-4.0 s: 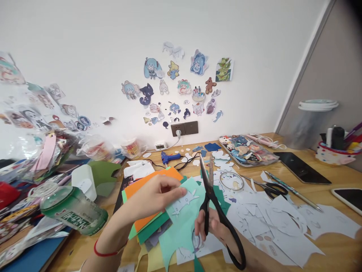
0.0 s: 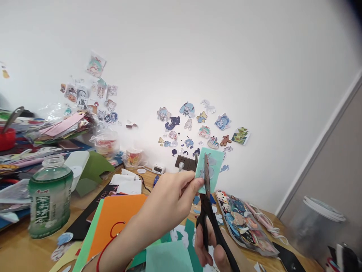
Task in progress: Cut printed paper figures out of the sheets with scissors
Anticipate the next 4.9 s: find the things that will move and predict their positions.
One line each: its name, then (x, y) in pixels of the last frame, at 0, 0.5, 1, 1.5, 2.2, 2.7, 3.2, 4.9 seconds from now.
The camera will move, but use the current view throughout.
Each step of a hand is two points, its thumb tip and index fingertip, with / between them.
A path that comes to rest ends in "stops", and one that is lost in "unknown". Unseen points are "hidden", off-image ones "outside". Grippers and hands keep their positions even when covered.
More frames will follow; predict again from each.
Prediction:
black-handled scissors: (206, 201) (206, 202) (207, 204) (208, 206) (207, 203) (207, 207) (207, 210) hidden
small mint paper piece with printed figure: (209, 170) (211, 175) (215, 178) (212, 178) (211, 175) (213, 181) (210, 181) (206, 192)
left hand: (200, 179)/(184, 194) (204, 183)/(185, 196) (207, 186)/(187, 201) (204, 185)/(184, 199) (204, 179)/(191, 195) (206, 187)/(185, 199) (205, 182)/(188, 195) (212, 181)/(201, 213)

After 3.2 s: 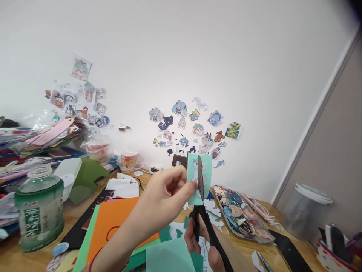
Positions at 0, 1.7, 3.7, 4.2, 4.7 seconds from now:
black-handled scissors: (200, 206) hidden hidden hidden (207, 219)
small mint paper piece with printed figure: (199, 178) (196, 189) (201, 205) (198, 204) (189, 202)
left hand: (195, 179)/(178, 193) (201, 177)/(192, 209) (209, 195)/(200, 225) (209, 195)/(203, 237) (197, 192)/(186, 214)

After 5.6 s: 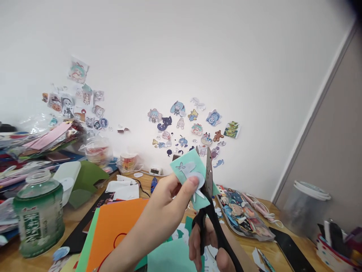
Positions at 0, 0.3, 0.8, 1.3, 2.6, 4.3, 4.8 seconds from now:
black-handled scissors: (208, 206) (209, 205) (209, 206) (210, 206) (206, 210) (198, 207) (200, 213)
small mint paper piece with printed figure: (192, 178) (196, 185) (201, 189) (197, 188) (200, 186) (195, 181) (199, 187)
left hand: (197, 178)/(189, 199) (201, 185)/(192, 206) (209, 190)/(197, 214) (201, 186)/(187, 211) (195, 184)/(189, 206) (184, 172)/(172, 198) (190, 180)/(177, 206)
right hand: (217, 251)/(193, 254) outside/(184, 239) unknown

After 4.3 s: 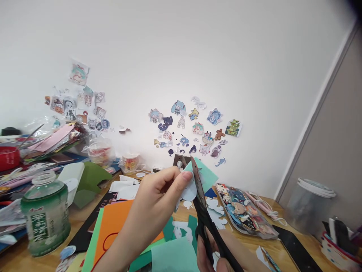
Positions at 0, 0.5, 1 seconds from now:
black-handled scissors: (200, 206) (203, 212) (205, 215)
small mint paper piece with printed figure: (197, 180) (201, 186) (203, 190)
left hand: (186, 171)/(175, 197) (192, 179)/(180, 205) (191, 179)/(179, 207)
right hand: (219, 264)/(204, 271) (208, 270)/(189, 260) outside/(184, 245)

